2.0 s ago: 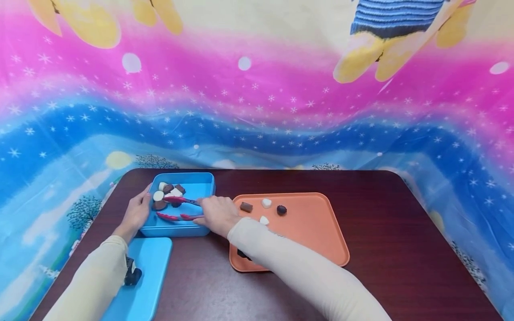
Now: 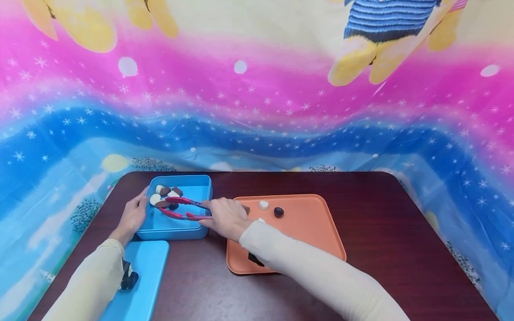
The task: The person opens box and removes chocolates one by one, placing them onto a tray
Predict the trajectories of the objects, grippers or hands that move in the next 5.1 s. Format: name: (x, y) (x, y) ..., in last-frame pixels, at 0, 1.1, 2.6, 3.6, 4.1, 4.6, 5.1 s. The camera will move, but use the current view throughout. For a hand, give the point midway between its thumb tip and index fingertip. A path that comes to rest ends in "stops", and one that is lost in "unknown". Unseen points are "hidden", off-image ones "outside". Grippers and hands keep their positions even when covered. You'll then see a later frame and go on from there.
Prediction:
red-tipped metal tongs: (188, 209) (205, 213) (247, 219) (290, 224) (306, 222) (321, 219) (329, 220)
brown oval chocolate: (161, 204) (173, 205) (212, 208) (254, 207) (270, 205) (287, 201) (297, 202)
right hand: (201, 214) (220, 221) (261, 227) (305, 231) (320, 232) (334, 228) (341, 228)

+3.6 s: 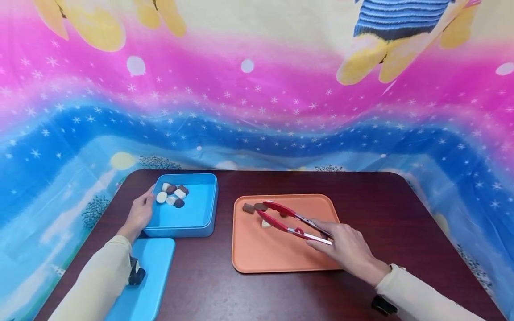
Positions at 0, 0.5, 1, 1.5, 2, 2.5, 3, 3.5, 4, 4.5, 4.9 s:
red-tipped metal tongs: (296, 224) (312, 222) (328, 220) (336, 220) (338, 219) (336, 213) (318, 211) (298, 213) (278, 214) (251, 216) (227, 212)
brown oval chocolate: (260, 207) (276, 204) (293, 201) (303, 202) stops
right hand: (311, 232) (327, 233) (341, 229) (347, 229) (347, 228) (348, 224) (330, 217) (309, 226) (289, 227) (262, 221) (238, 221)

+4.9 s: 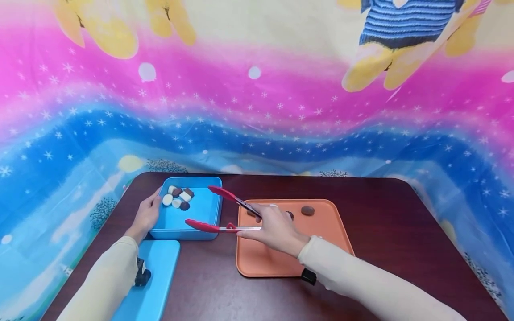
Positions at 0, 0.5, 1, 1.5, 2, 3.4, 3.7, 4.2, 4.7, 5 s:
red-tipped metal tongs: (233, 215) (215, 211) (202, 208) (196, 207) (196, 207) (196, 206) (199, 207) (207, 210) (219, 211) (232, 213)
white round swirl chocolate: (177, 202) (177, 202) (177, 202) (177, 202) (176, 202) (175, 202) (176, 201) (180, 202) (186, 203) (199, 204)
right hand: (244, 224) (226, 214) (214, 214) (209, 216) (209, 217) (210, 214) (212, 214) (219, 218) (233, 220) (243, 222)

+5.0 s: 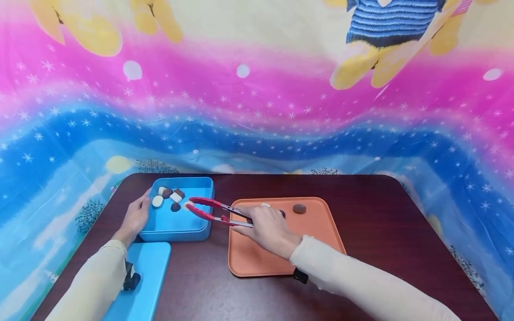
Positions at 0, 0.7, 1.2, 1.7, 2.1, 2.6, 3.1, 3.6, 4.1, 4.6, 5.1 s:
red-tipped metal tongs: (222, 213) (247, 218) (263, 225) (272, 236) (276, 240) (277, 239) (274, 233) (266, 226) (256, 220) (245, 217) (236, 210)
white round swirl chocolate: (189, 205) (211, 209) (226, 215) (236, 227) (240, 231) stops
right hand: (234, 222) (261, 223) (276, 232) (284, 243) (288, 249) (289, 245) (285, 241) (279, 236) (266, 227) (256, 222) (246, 213)

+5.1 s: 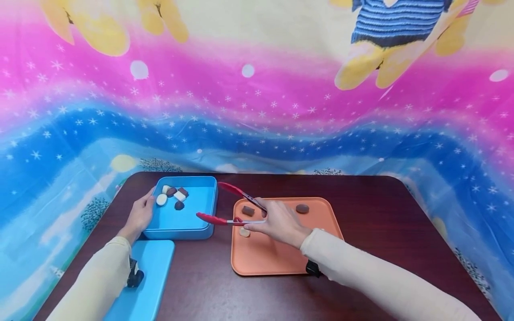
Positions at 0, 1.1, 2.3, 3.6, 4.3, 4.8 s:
red-tipped metal tongs: (239, 210) (212, 204) (197, 210) (195, 211) (199, 208) (209, 207)
right hand: (250, 212) (223, 207) (209, 217) (207, 217) (210, 216) (222, 215)

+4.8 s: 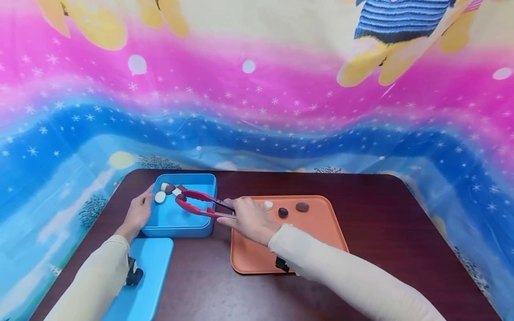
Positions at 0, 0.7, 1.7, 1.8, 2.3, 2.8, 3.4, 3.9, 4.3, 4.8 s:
red-tipped metal tongs: (209, 205) (228, 207) (261, 219) (264, 220) (278, 229) (295, 241) (294, 254) (296, 256) (295, 253) (283, 243)
dark round ridged chocolate: (181, 198) (197, 197) (226, 205) (228, 206) (243, 215) (257, 226) (256, 241) stops
right hand: (222, 213) (238, 216) (274, 225) (277, 227) (292, 237) (309, 248) (307, 261) (307, 262) (305, 257) (294, 248)

